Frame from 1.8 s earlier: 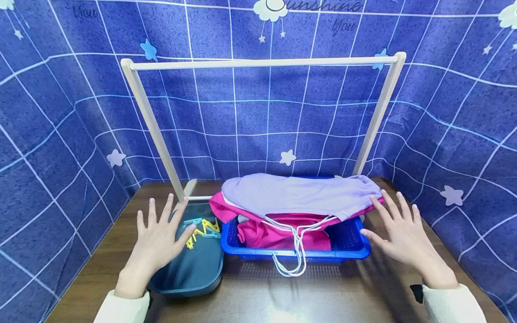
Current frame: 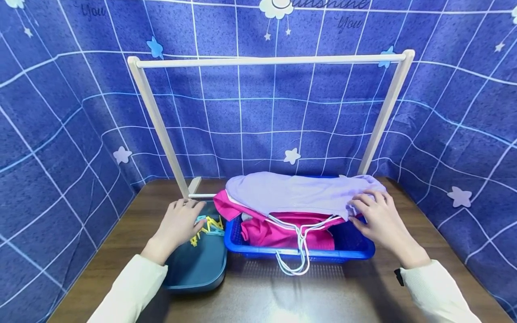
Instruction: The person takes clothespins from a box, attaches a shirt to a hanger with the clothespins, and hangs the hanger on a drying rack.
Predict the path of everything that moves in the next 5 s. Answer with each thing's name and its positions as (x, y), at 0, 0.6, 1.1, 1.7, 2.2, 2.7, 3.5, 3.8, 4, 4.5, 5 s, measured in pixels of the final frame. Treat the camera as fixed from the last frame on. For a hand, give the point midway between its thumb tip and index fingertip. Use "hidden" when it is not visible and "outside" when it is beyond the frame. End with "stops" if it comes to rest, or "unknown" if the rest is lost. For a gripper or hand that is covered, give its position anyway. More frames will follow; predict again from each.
purple T-shirt: (305, 193) (304, 192) (304, 192) (303, 190) (302, 186) (302, 183) stops
light blue wire hanger: (301, 231) (300, 230) (300, 228) (299, 218) (299, 206) (300, 192) (301, 181) (301, 175) (301, 172) (302, 167) (303, 163)
light blue clothespin: (215, 233) (215, 233) (215, 233) (215, 233) (215, 233) (217, 234) (218, 235) (216, 234) (215, 231) (209, 219) (207, 197)
left hand: (200, 212) (206, 225) (209, 229) (209, 232) (210, 232) (209, 232) (208, 233) (206, 233) (205, 232) (199, 220) (197, 199)
right hand: (345, 211) (344, 213) (346, 211) (345, 204) (347, 196) (348, 190) (347, 184) (347, 181) (347, 179) (345, 176) (345, 175)

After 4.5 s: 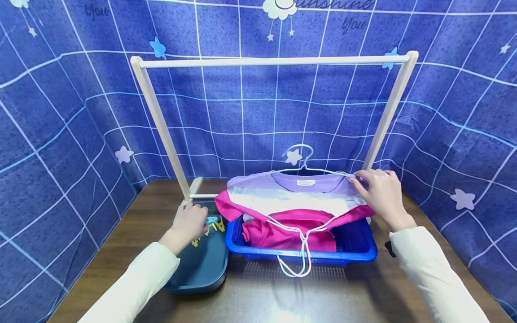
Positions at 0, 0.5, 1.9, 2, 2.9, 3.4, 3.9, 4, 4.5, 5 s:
light blue clothespin: (211, 220) (209, 198) (243, 171) (244, 172) (252, 172) (254, 175) (255, 171) (255, 171) stops
left hand: (200, 221) (199, 200) (231, 171) (232, 171) (239, 168) (241, 169) (242, 169) (242, 169) (242, 169) (228, 171)
right hand: (348, 177) (347, 176) (352, 176) (353, 176) (353, 177) (352, 177) (353, 177) (353, 176) (364, 177) (365, 177)

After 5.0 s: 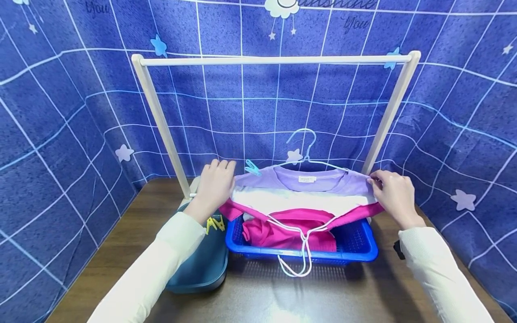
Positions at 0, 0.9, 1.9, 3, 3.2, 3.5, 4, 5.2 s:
left hand: (229, 170) (203, 200) (208, 224) (205, 222) (205, 223) (210, 225) (207, 224) (200, 222)

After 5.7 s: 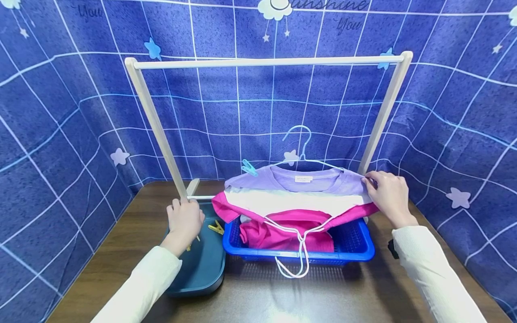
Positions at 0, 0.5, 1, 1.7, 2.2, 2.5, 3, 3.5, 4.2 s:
purple T-shirt: (301, 182) (301, 182) (301, 182) (301, 182) (309, 182) (322, 182) (292, 181) (299, 182) (300, 182)
yellow clothespin: hidden (211, 195) (236, 191) (278, 194) (306, 188) hidden hidden hidden hidden
left hand: (192, 209) (204, 194) (228, 192) (269, 194) (298, 186) (312, 180) (326, 167) (342, 164) (355, 164)

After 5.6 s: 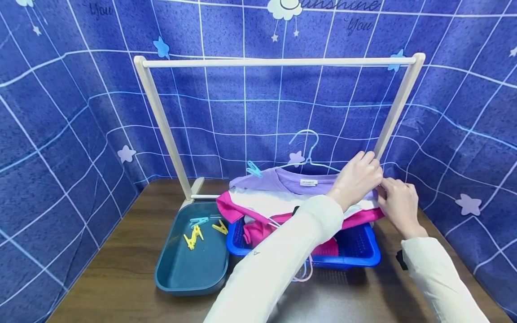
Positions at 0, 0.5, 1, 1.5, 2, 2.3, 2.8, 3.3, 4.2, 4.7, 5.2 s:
purple T-shirt: (306, 185) (307, 186) (307, 183) (303, 183) (321, 183) (307, 183) (307, 182) (307, 183) (307, 182) (308, 179) (311, 171)
light blue wire hanger: (309, 161) (309, 164) (309, 160) (309, 159) (310, 155) (309, 159) (309, 158) (308, 157) (308, 156) (310, 148) (314, 135)
light blue clothespin: (254, 169) (254, 171) (255, 168) (255, 166) (255, 166) (253, 165) (256, 167) (255, 166) (255, 166) (256, 159) (258, 145)
yellow clothespin: hidden hidden hidden (360, 172) (359, 171) (358, 172) (359, 171) (358, 171) (359, 171) (361, 164) (367, 153)
left hand: (369, 171) (369, 174) (365, 172) (346, 170) (314, 170) (293, 168) (254, 162) (231, 171) (233, 179) (233, 171) (234, 158)
right hand: (376, 190) (377, 191) (374, 186) (371, 183) (371, 183) (371, 183) (370, 183) (369, 182) (369, 182) (372, 177) (379, 166)

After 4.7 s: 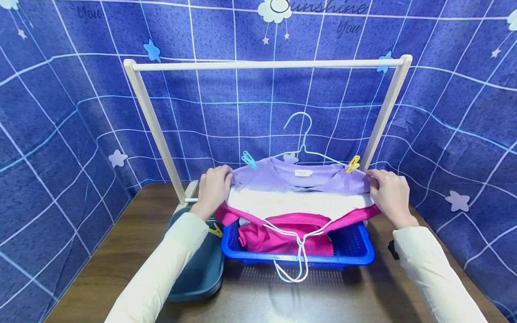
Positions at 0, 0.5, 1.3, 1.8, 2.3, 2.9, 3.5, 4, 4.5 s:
purple T-shirt: (301, 179) (304, 172) (308, 161) (309, 156) stops
light blue wire hanger: (303, 149) (307, 136) (315, 113) (321, 99) (324, 90) (321, 93) (319, 102) stops
light blue clothespin: (250, 161) (251, 147) (257, 123) (261, 107) (263, 97) (261, 101) (263, 110) (267, 107) (267, 107)
yellow clothespin: (353, 164) (359, 153) (366, 134) (371, 124) (372, 118) (370, 120) (369, 126) stops
left hand: (226, 173) (228, 160) (231, 136) (234, 120) (234, 109) (233, 115) (233, 136) (229, 146) (218, 161)
right hand: (364, 176) (370, 166) (378, 150) (380, 141) (381, 137) (381, 139) (382, 144) (382, 146) (383, 157)

